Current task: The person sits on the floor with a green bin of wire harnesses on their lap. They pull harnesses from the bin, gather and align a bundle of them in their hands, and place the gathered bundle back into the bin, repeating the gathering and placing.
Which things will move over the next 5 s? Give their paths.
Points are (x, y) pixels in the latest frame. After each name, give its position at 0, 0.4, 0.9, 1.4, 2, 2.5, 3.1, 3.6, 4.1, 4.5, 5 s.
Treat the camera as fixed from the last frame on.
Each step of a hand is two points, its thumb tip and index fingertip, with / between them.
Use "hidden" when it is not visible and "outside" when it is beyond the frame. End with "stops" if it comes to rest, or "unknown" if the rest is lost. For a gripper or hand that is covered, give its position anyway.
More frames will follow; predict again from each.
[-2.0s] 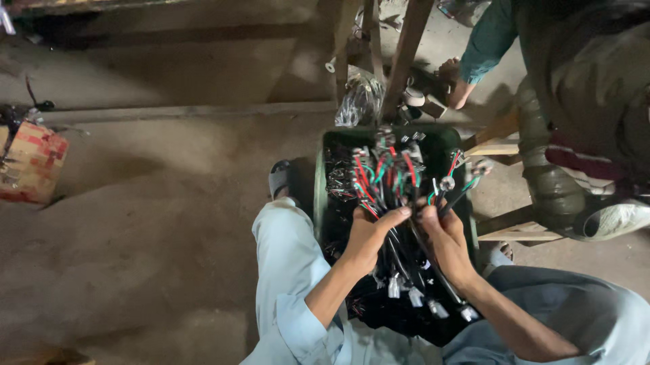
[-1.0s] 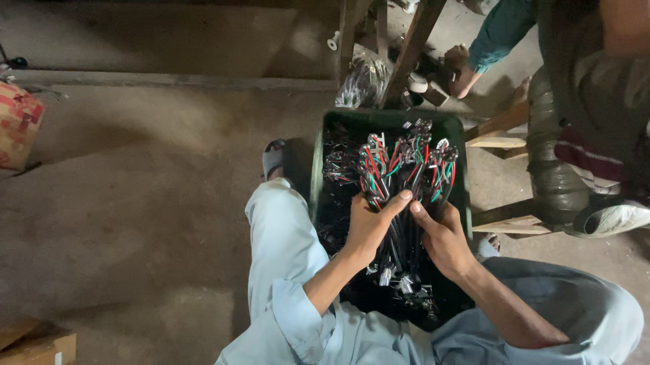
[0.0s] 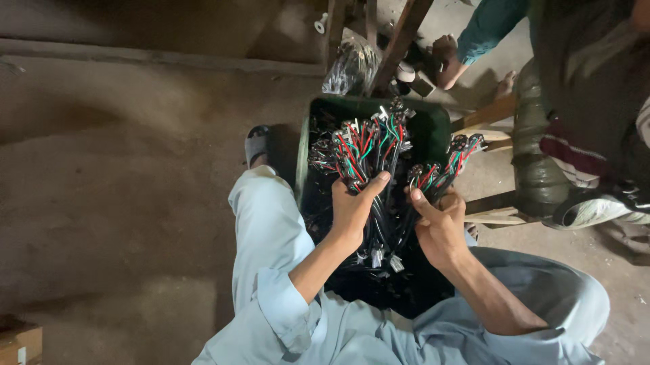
bundle of black wire harnesses: (386, 188) (398, 192) (398, 202) (397, 203) (399, 203) (397, 206) (395, 208) (399, 210) (389, 210) (406, 192) (449, 188)
left hand: (386, 176)/(383, 172) (401, 189)/(399, 185) (392, 193)/(390, 181) (388, 190)/(385, 182) (391, 185)/(392, 178) (384, 183)/(385, 180) (383, 180)/(385, 186) (356, 172)/(384, 175) (352, 169)/(390, 170) (380, 186)/(375, 165) (308, 167)/(315, 158)
right hand: (415, 194)/(419, 183) (426, 186)/(420, 184) (406, 194)/(400, 189) (394, 201)/(397, 191) (401, 202)/(405, 189) (394, 203)/(407, 185) (384, 213)/(397, 188) (397, 207)/(400, 185) (364, 231)/(400, 180) (389, 216)/(400, 180) (432, 190)/(438, 180)

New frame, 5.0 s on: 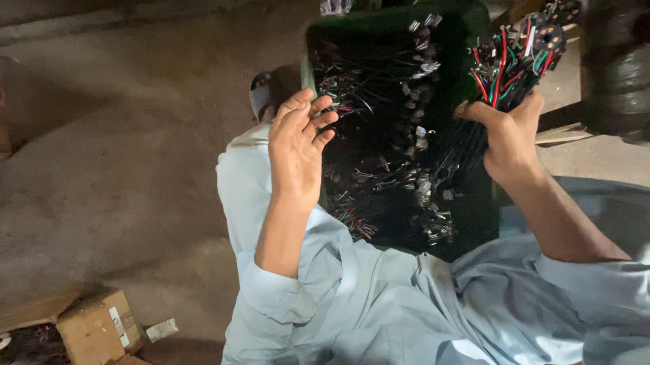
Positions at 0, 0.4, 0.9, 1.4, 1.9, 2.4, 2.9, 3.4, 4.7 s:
bundle of black wire harnesses: (490, 106) (467, 106) (396, 134) (391, 144) (381, 142) (379, 138) (391, 133) (446, 110) (382, 124)
left hand: (300, 109)/(308, 96) (270, 116)/(280, 105) (254, 120)/(263, 111) (264, 121)/(274, 114) (270, 123)/(280, 115) (259, 130)/(270, 124) (271, 124)/(283, 119) (282, 119)/(293, 114) (271, 121)/(284, 115)
right hand: (466, 112)/(475, 97) (475, 87)/(480, 76) (408, 118)/(404, 124) (399, 162)/(400, 156) (356, 152)/(360, 124) (367, 126)/(363, 110) (391, 144)/(379, 121) (436, 117)/(459, 91) (376, 125)/(395, 107)

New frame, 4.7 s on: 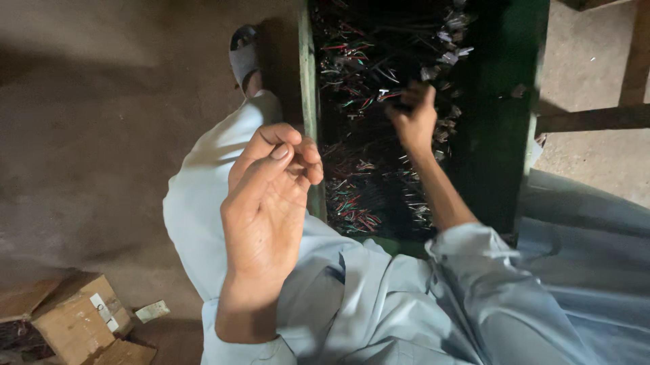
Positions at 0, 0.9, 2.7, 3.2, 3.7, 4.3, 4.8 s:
bundle of black wire harnesses: (394, 106) (396, 114) hidden hidden hidden (380, 146) (380, 146)
bundle of black wire harnesses: (378, 201) (378, 201) hidden hidden hidden (388, 197) (394, 197)
right hand: (387, 108)/(411, 85) (395, 114)/(396, 110) (348, 176)/(342, 142) (357, 191)/(348, 154) unknown

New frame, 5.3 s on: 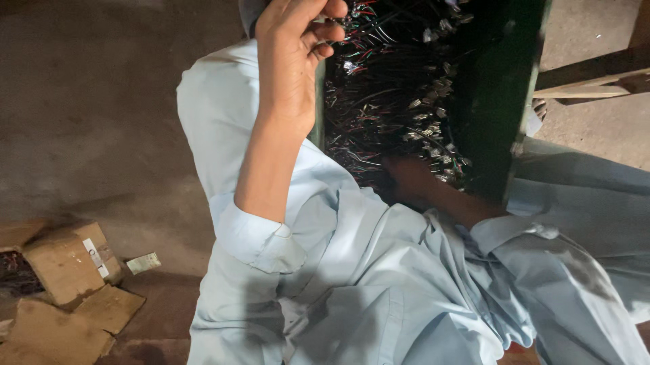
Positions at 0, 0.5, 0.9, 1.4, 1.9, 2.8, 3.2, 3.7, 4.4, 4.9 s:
bundle of black wire harnesses: (394, 164) (393, 162) (403, 138) (445, 118) (503, 132) outside outside (592, 44) outside (596, 60)
left hand: outside (327, 3)/(335, 5) outside/(324, 7) (343, 0)/(354, 10) (376, 15)/(383, 15) (456, 70)/(452, 68) (479, 35)/(484, 28) (516, 31)/(519, 15) (486, 126)/(500, 114) (492, 45)/(491, 7)
right hand: (380, 192)/(385, 166) (397, 186)/(383, 152) (415, 166)/(400, 137) (448, 157)/(438, 111) (514, 166)/(511, 120) (613, 173)/(634, 61) outside/(648, 41) (560, 81)/(561, 33) outside (554, 74)/(552, 11)

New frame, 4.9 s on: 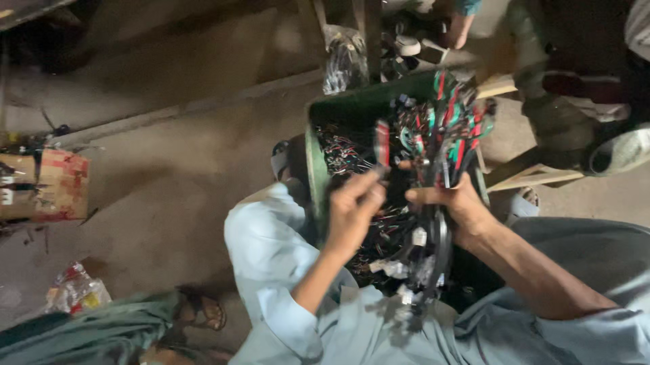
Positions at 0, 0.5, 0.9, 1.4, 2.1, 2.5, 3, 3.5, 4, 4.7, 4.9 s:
bundle of black wire harnesses: (435, 188) (416, 184) (431, 199) (440, 184) (392, 196) (378, 194) (380, 191) (363, 192) (363, 192) (375, 195) (378, 195)
left hand: (376, 189)/(378, 169) (406, 205)/(384, 163) (336, 170)/(369, 168) (355, 176)/(381, 178) (398, 188)/(403, 179) (396, 199)/(390, 186) (393, 195)/(387, 184) (385, 192)/(376, 181) (377, 188)/(369, 182) (388, 191)/(381, 188) (391, 195)/(383, 188)
right hand: (411, 199)/(406, 168) (396, 191)/(394, 179) (408, 201)/(413, 192) (433, 173)/(437, 157) (380, 211)/(399, 174) (397, 190)/(393, 183) (400, 181)/(401, 177) (427, 169)/(417, 179) (426, 165)/(410, 182) (426, 170)/(416, 183) (424, 167)/(416, 184)

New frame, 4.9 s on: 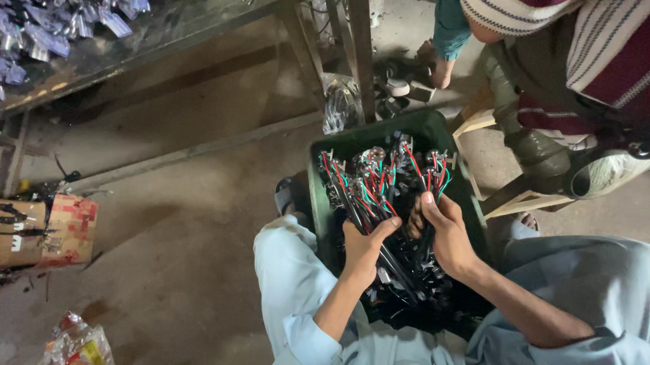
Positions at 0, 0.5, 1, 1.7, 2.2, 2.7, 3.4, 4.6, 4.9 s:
bundle of black wire harnesses: (384, 221) (377, 219) (388, 218) (369, 215) (372, 217) (372, 220) (379, 222) (383, 219) (387, 217)
left hand: (396, 221)/(388, 215) (382, 220)/(380, 212) (397, 220)/(397, 212) (383, 218)/(378, 207) (379, 214)/(375, 204) (361, 211)/(367, 208) (368, 211)/(370, 206) (387, 217)/(381, 208) (395, 223)/(393, 211)
right hand: (424, 194)/(417, 209) (395, 218)/(395, 220) (410, 208)/(400, 215) (410, 189)/(403, 198) (404, 191)/(400, 199) (410, 188)/(407, 203) (426, 188)/(423, 191) (402, 204)/(402, 203) (398, 205)/(404, 199)

